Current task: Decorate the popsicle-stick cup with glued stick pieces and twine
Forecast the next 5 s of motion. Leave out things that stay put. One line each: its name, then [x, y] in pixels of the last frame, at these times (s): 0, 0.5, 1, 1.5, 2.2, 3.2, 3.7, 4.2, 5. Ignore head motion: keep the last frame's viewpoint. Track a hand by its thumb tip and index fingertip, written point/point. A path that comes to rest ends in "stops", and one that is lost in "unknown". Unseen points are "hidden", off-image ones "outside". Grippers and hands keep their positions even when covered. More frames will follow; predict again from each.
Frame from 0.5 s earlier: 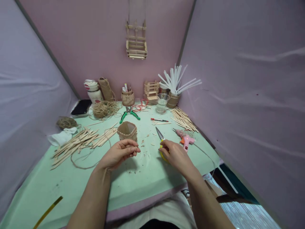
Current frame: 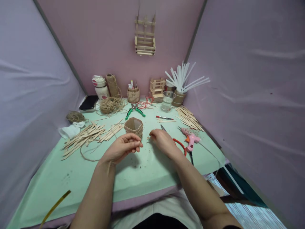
small cut wooden stick piece: [142, 145] [149, 149] [151, 149] hidden hidden hidden [149, 144] [148, 142] [150, 145]
small cut wooden stick piece: hidden hidden hidden hidden hidden [150, 139] [155, 140] [152, 140] [158, 137]
left hand: [141, 144]/[139, 142] [150, 146]/[148, 146] [151, 145]/[149, 148] [151, 146]/[150, 149] [150, 149]/[151, 150] [146, 146]/[147, 146] [149, 146]/[150, 142] [149, 143]/[148, 136] [153, 146]/[152, 142]
right hand: [152, 137]/[150, 137] [150, 137]/[147, 138] [159, 128]/[156, 129] [168, 111]/[168, 111] [168, 112]/[168, 112] [152, 137]/[150, 138] [156, 139]/[154, 140] [153, 138]/[153, 143] [159, 139]/[157, 140]

